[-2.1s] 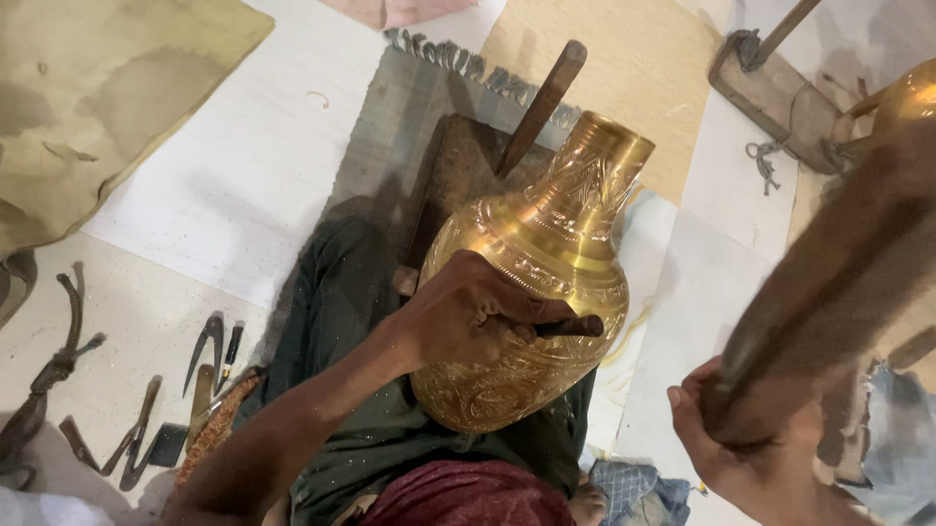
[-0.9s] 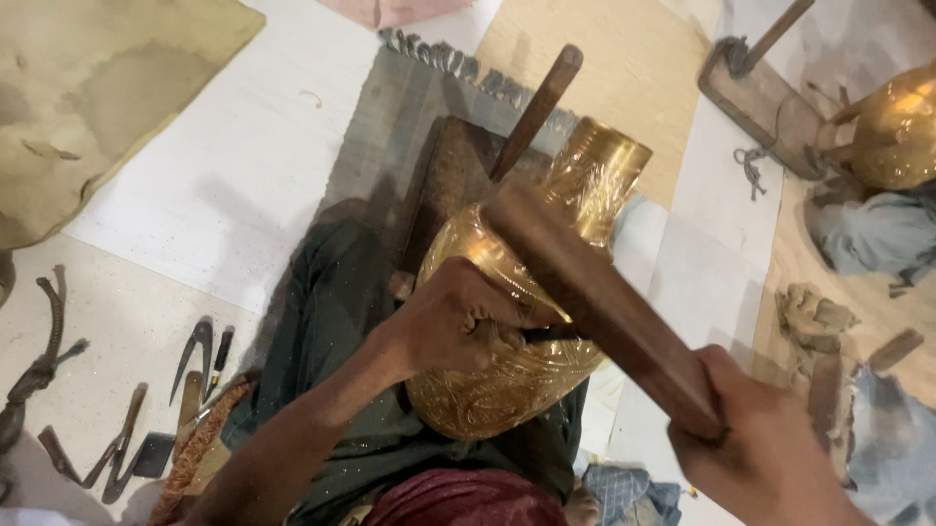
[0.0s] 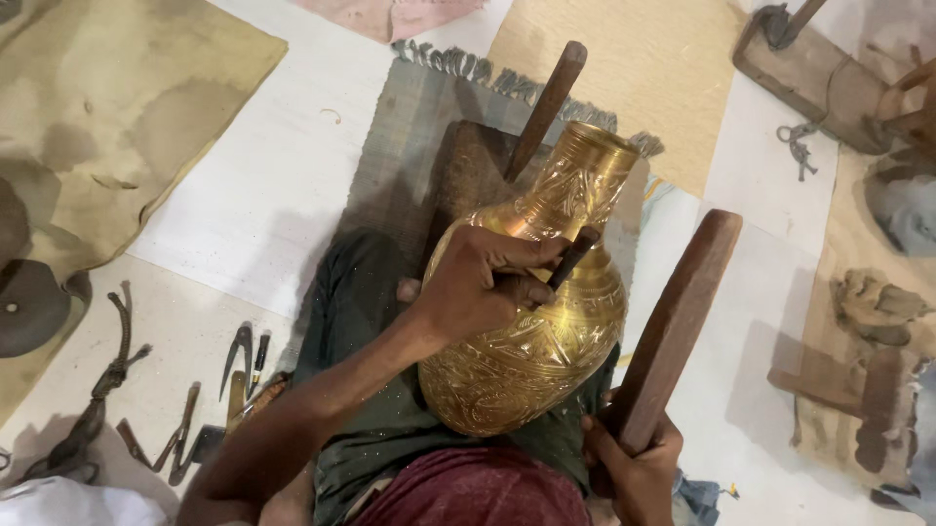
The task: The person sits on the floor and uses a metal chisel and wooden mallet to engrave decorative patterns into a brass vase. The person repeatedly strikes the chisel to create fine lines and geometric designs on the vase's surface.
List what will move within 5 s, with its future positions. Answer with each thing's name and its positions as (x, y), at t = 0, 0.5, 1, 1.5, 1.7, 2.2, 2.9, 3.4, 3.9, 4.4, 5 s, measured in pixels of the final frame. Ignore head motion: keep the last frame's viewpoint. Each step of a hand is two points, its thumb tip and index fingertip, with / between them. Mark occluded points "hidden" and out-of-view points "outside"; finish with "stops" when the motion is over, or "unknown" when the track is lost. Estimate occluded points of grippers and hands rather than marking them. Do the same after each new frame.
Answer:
metal chisel: (570, 260) (580, 278) (585, 284) (580, 282) (576, 284) (567, 285) (550, 291) (539, 293) (538, 295) (529, 300) (515, 304)
wooden mallet stick: (670, 343) (647, 303) (703, 297) (653, 250) (651, 254) (716, 233) (672, 271) (592, 258) (625, 232) (695, 177) (554, 263)
left hand: (541, 289)/(565, 252) (528, 297)/(576, 273) (537, 302)/(577, 281) (526, 308)/(572, 280) (528, 309)/(570, 279) (523, 308)/(557, 276) (529, 312)/(544, 276) (501, 303)/(524, 277) (509, 302)/(526, 283) (496, 315)/(524, 284) (483, 324)/(513, 291)
right hand: (588, 419)/(607, 399) (621, 411)/(639, 377) (683, 376)/(697, 359) (667, 357)/(693, 343) (666, 354)/(688, 340) (656, 346)/(673, 328) (667, 358)/(690, 354) (662, 355)/(666, 316) (678, 357)/(678, 324) (652, 346)/(656, 311) (674, 360)/(671, 328)

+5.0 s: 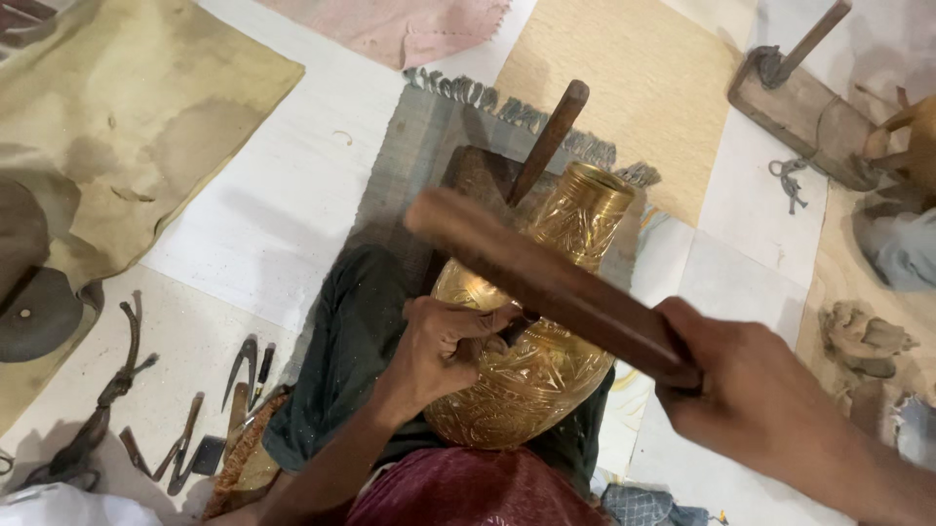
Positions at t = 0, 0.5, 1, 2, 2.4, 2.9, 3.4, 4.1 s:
metal chisel: (515, 327) (485, 313) (468, 294) (471, 304) (475, 313) stops
wooden mallet stick: (553, 289) (541, 282) (514, 209) (450, 229) (451, 250) (428, 238) (385, 175) (429, 228)
left hand: (483, 345)/(513, 315) (466, 328)/(486, 303) (479, 311)/(468, 276) (477, 329)/(479, 296) (480, 330)/(484, 301) (475, 343)/(478, 296) (472, 344)/(480, 295) (475, 346)/(483, 301)
right hand: (666, 388)/(664, 356) (658, 377)/(650, 342) (613, 295)/(601, 254) (563, 238)/(543, 211) (557, 243)/(542, 209) (561, 246)/(538, 226) (564, 239)/(548, 220) (570, 247)/(555, 236)

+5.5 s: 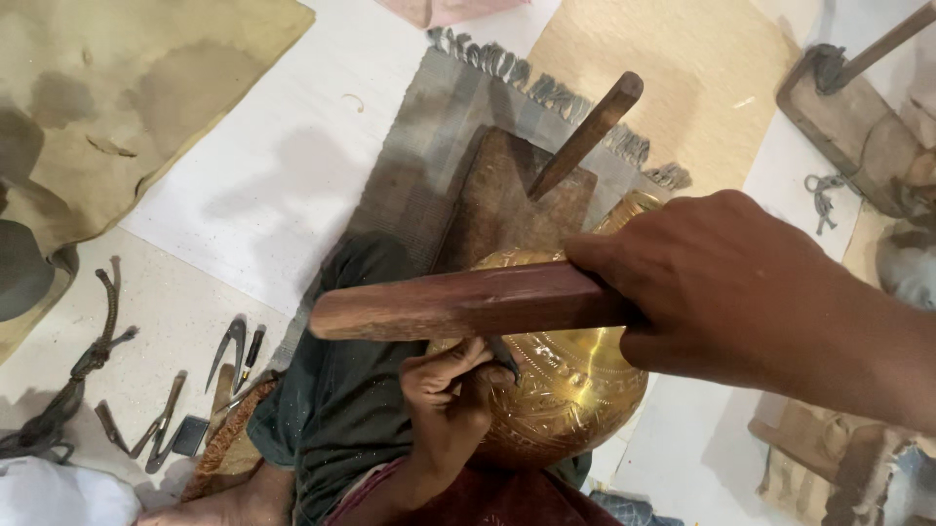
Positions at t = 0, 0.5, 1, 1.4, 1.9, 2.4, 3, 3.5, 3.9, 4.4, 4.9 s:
metal chisel: (500, 352) (501, 344) (500, 349) (506, 360) (507, 361) (502, 359) (483, 284) (499, 291) (498, 293) (493, 298) (495, 301)
wooden mallet stick: (480, 302) (468, 276) (453, 262) (485, 312) (493, 312) (492, 310) (766, 160) (542, 197) (507, 229) (472, 199) (440, 156)
left hand: (483, 363)/(497, 323) (486, 365)/(503, 326) (488, 361)/(509, 333) (488, 358)/(512, 332) (486, 362)/(511, 329) (483, 353)/(493, 341) (496, 306)/(483, 259) (505, 308)/(503, 269) (504, 316)/(503, 275) (499, 314)/(501, 279) (500, 318)/(501, 283)
right hand: (623, 312)/(598, 274) (630, 310)/(604, 288) (623, 314)/(594, 283) (634, 326)/(605, 294) (641, 338)/(615, 308) (648, 345)/(623, 315) (666, 352)/(669, 307) (646, 278)/(633, 240) (634, 246)/(610, 207) (614, 233)/(574, 206) (587, 233)/(548, 203)

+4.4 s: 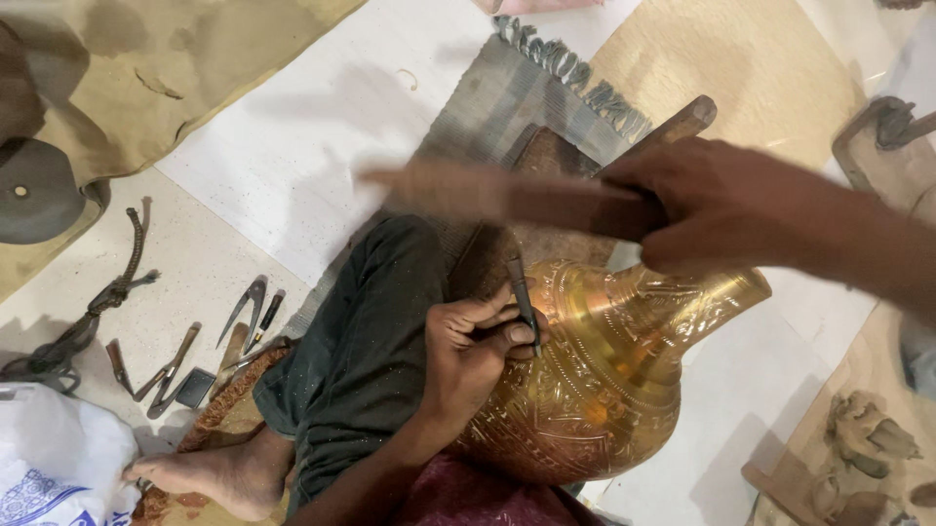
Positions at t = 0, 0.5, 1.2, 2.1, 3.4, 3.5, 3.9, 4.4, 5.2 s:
metal chisel: (524, 302) (524, 305) (524, 306) (519, 311) (511, 329) (512, 331) (510, 336) stops
wooden mallet stick: (519, 199) (497, 150) (514, 136) (501, 211) (500, 267) (473, 145) (493, 273) (496, 281) (448, 224)
left hand: (526, 320)/(535, 284) (526, 324)/(534, 289) (520, 320)/(532, 302) (517, 332)/(528, 297) (514, 347)/(518, 305) (512, 344)/(521, 317) (510, 349)/(519, 318) (508, 348)/(519, 337) (504, 351)/(516, 333)
right hand: (663, 259)/(623, 223) (636, 254)/(597, 215) (642, 257)/(622, 205) (658, 269)/(621, 247) (637, 272)/(612, 247) (634, 269)/(610, 244) (636, 274)/(605, 250) (637, 281)/(619, 261) (615, 277)/(599, 261)

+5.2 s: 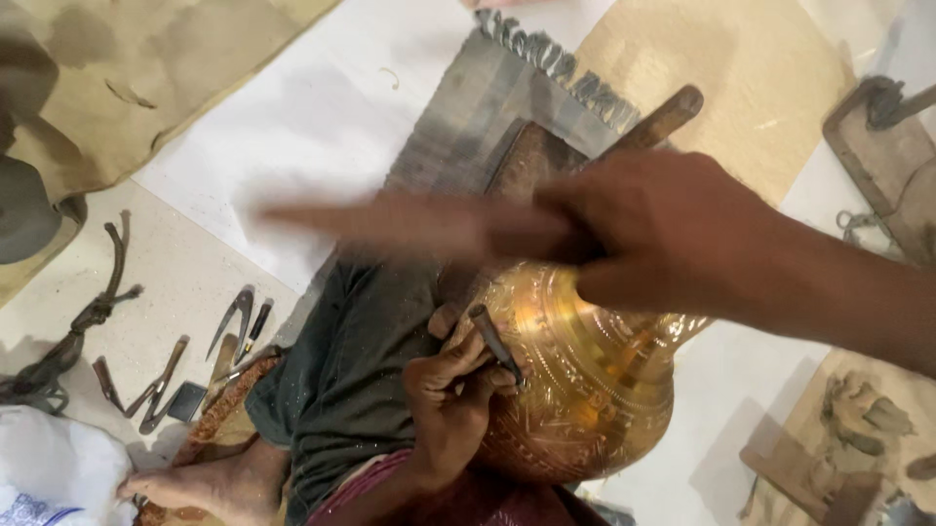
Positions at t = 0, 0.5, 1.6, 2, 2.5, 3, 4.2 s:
metal chisel: (496, 343) (497, 349) (498, 360) (503, 366) (503, 362) (501, 356) (507, 368)
wooden mallet stick: (431, 228) (423, 243) (445, 276) (414, 258) (435, 254) (452, 249) (459, 312)
left hand: (496, 353)/(507, 334) (499, 360)/(503, 337) (501, 369)/(506, 347) (499, 369)/(507, 352) (501, 367)/(510, 346) (499, 361)/(514, 345) (503, 375)/(509, 355)
right hand: (603, 276)/(587, 260) (612, 296)/(593, 276) (619, 315)/(602, 302) (604, 307)/(581, 277) (619, 318)/(600, 283) (630, 326)/(613, 301) (630, 335)/(607, 317)

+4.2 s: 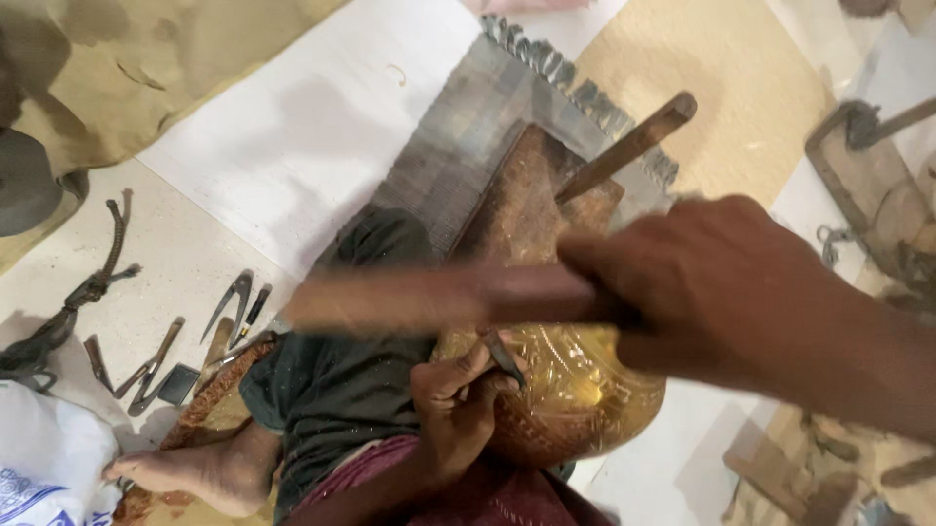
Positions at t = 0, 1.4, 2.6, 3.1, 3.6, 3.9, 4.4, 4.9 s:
engraved brass vase: (563, 351) (563, 351) (547, 362) (547, 352) (561, 348) stops
metal chisel: (503, 358) (405, 268) (533, 167) (484, 154) (599, 339) (597, 355) (586, 368) (585, 362)
wooden mallet stick: (461, 297) (822, 411) (584, 410) (588, 393) (572, 407) (569, 405) (591, 382) (756, 367)
left hand: (499, 366)/(507, 344) (420, 283)/(406, 244) (545, 179)/(566, 147) (495, 174)/(501, 129) (557, 355)/(618, 325) (564, 358)/(610, 345) (514, 369)/(559, 366) (506, 361)/(549, 360)
right hand: (626, 322)/(604, 305) (683, 438)/(717, 399) (521, 427)/(524, 410) (544, 394)/(543, 381) (510, 451)/(525, 443) (515, 462)/(533, 454) (559, 465)/(583, 450) (640, 466)/(654, 471)

